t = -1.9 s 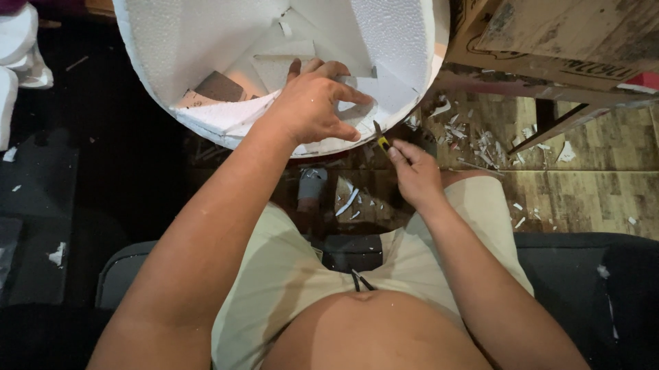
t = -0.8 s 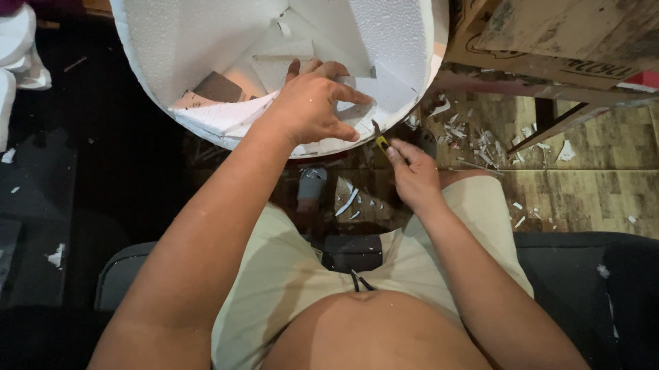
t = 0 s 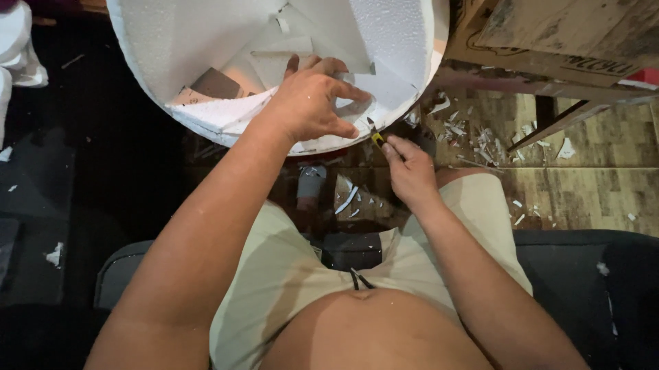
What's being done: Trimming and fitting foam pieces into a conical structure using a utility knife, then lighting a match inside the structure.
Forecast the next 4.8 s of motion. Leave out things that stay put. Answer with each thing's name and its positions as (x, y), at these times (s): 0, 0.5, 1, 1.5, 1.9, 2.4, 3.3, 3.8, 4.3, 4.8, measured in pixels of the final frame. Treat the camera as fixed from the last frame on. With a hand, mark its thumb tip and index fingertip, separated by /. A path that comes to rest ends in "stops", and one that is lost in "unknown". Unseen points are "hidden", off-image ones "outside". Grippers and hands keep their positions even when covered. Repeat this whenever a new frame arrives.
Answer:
yellow utility knife: (378, 139) (376, 144) (372, 144) (372, 144) (366, 143) (398, 146) (420, 135) (413, 135) (409, 140) (405, 143)
small angular white foam piece: (359, 107) (358, 109) (356, 108) (356, 107) (355, 107) (356, 107) (352, 95) (352, 95) (352, 95) (351, 103)
left hand: (354, 137)/(366, 99) (355, 138)/(366, 100) (354, 137)/(365, 99) (344, 143)/(369, 97) (345, 142)/(367, 95) (343, 141)/(368, 95) (352, 129)/(351, 101) (348, 138)/(348, 137) (347, 123)/(342, 123) (359, 90)/(334, 47)
right hand: (386, 147)/(387, 137) (385, 153)/(385, 144) (381, 153)/(375, 152) (380, 153)/(382, 144) (376, 150)/(369, 144) (404, 150)/(394, 142) (430, 144)/(427, 125) (421, 147)/(419, 130) (418, 152)/(414, 138) (413, 152)/(410, 139)

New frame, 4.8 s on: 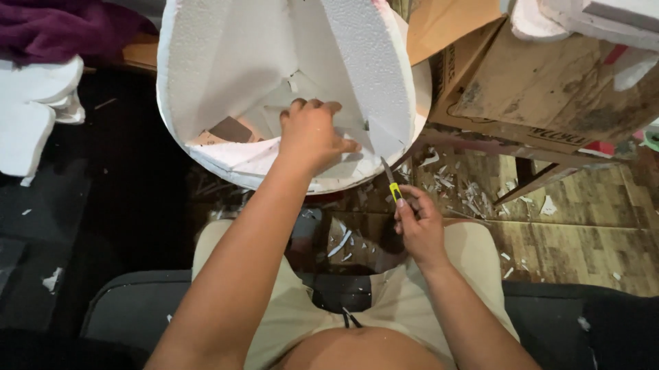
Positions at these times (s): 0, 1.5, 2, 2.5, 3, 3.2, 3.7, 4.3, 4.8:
yellow utility knife: (395, 191) (378, 171) (379, 171) (381, 174) (393, 183) (398, 183) (399, 182) (292, 113) (295, 106)
small angular white foam piece: (348, 155) (342, 151) (343, 151) (343, 150) (345, 154) (343, 151) (315, 105) (238, 158) (231, 162)
left hand: (356, 144)/(336, 109) (348, 178)/(337, 166) (351, 179)/(337, 166) (351, 182)/(338, 165) (343, 146)/(341, 122) (343, 149)/(345, 129) (305, 96)/(305, 85) (220, 156)/(222, 140) (218, 161)/(223, 148)
right hand: (402, 200)/(400, 188) (369, 176)/(365, 165) (368, 175)/(365, 169) (370, 180)/(367, 169) (378, 186)/(380, 170) (381, 186)/(382, 168) (386, 187)/(384, 168) (310, 129)/(315, 118) (298, 112)/(295, 112)

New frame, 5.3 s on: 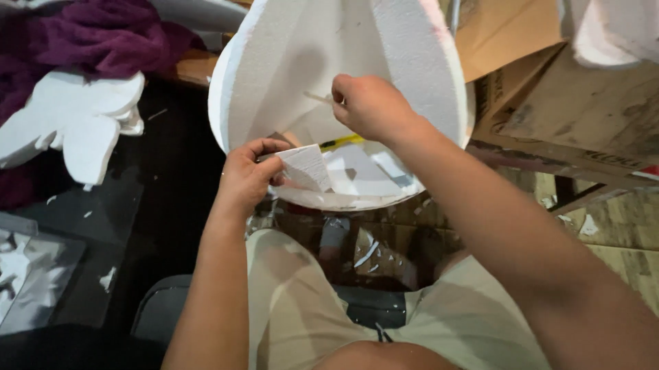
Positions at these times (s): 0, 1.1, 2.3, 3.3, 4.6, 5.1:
small angular white foam piece: (306, 168) (334, 157) (335, 162) (338, 168) (337, 170) (333, 167)
short translucent glue stick: (321, 99) outside outside outside outside (493, 166)
left hand: (283, 166)/(289, 146) (316, 157)/(306, 133) (316, 177)/(317, 151) (319, 171)/(309, 148) (319, 171)/(308, 148) (315, 166)/(302, 144)
right hand: (337, 106)/(342, 104) outside outside outside outside (514, 138)/(516, 144)

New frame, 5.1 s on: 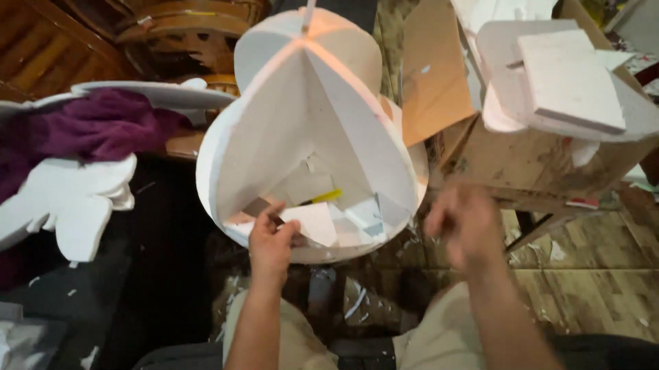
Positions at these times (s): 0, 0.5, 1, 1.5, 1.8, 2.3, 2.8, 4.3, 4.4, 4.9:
small angular white foam piece: (311, 223) (318, 212) (325, 220) (324, 222) (324, 222) (323, 221) (325, 219) (349, 314) (356, 313) (360, 296)
short translucent glue stick: (438, 214) (404, 249) (398, 238) (393, 236) (390, 235) (402, 223) hidden hidden hidden hidden
left hand: (295, 224)/(282, 205) (302, 208)/(289, 190) (308, 215)/(296, 198) (309, 217)/(296, 199) (309, 218)/(297, 199) (307, 217)/(295, 199) (309, 214)/(297, 196) (345, 301)/(356, 277) (355, 303)/(362, 279) (356, 285)/(359, 261)
right hand: (450, 191)/(451, 196) (415, 259)/(413, 250) (388, 238)/(385, 230) (383, 237)/(381, 232) (382, 237)/(380, 231) (393, 226)/(393, 221) (379, 214)/(387, 213) (377, 224)/(386, 221) (378, 226)/(386, 222) (378, 215)/(389, 218)

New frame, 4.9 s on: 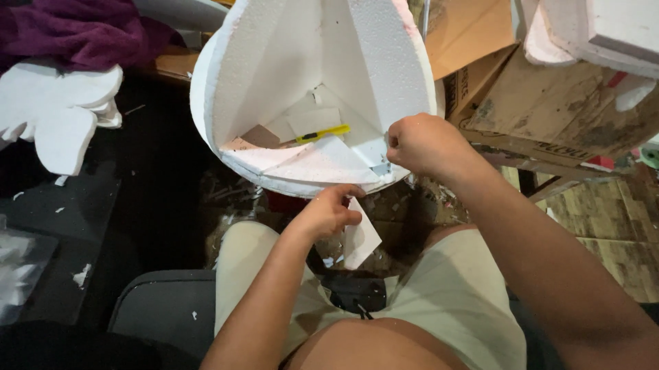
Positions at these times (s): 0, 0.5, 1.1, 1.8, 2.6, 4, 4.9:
right hand: (390, 152)/(402, 157) (392, 167)/(396, 171) (401, 153)/(408, 155) (395, 161)/(390, 167) (388, 159)/(392, 161) (378, 156)/(375, 153) (399, 154)/(395, 155)

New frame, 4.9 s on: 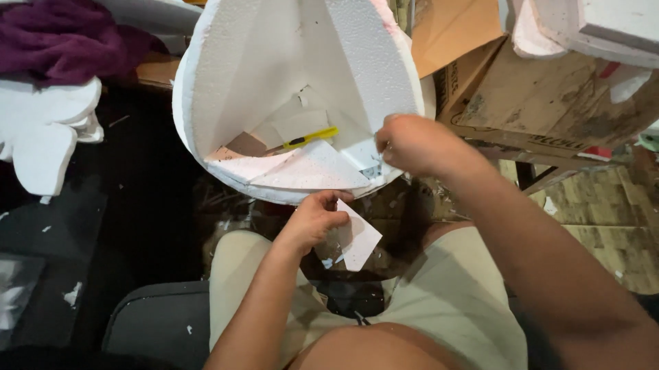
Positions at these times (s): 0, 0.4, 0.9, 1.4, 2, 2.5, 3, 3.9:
small angular white foam piece: (357, 236) (360, 238) (361, 238) (354, 184) (360, 190) (354, 201) stops
short translucent glue stick: hidden hidden hidden (404, 225) outside outside hidden hidden
left hand: (346, 224)/(352, 202) (350, 227)/(358, 198) (352, 228)/(358, 202) (337, 171)/(342, 160) (339, 178)/(343, 165) (337, 183)/(341, 174) (335, 187)/(337, 179) (335, 190)/(339, 181)
right hand: (388, 155)/(384, 156) (376, 149)/(380, 144) (376, 164)/(387, 158) (423, 237)/(413, 241) outside outside unknown

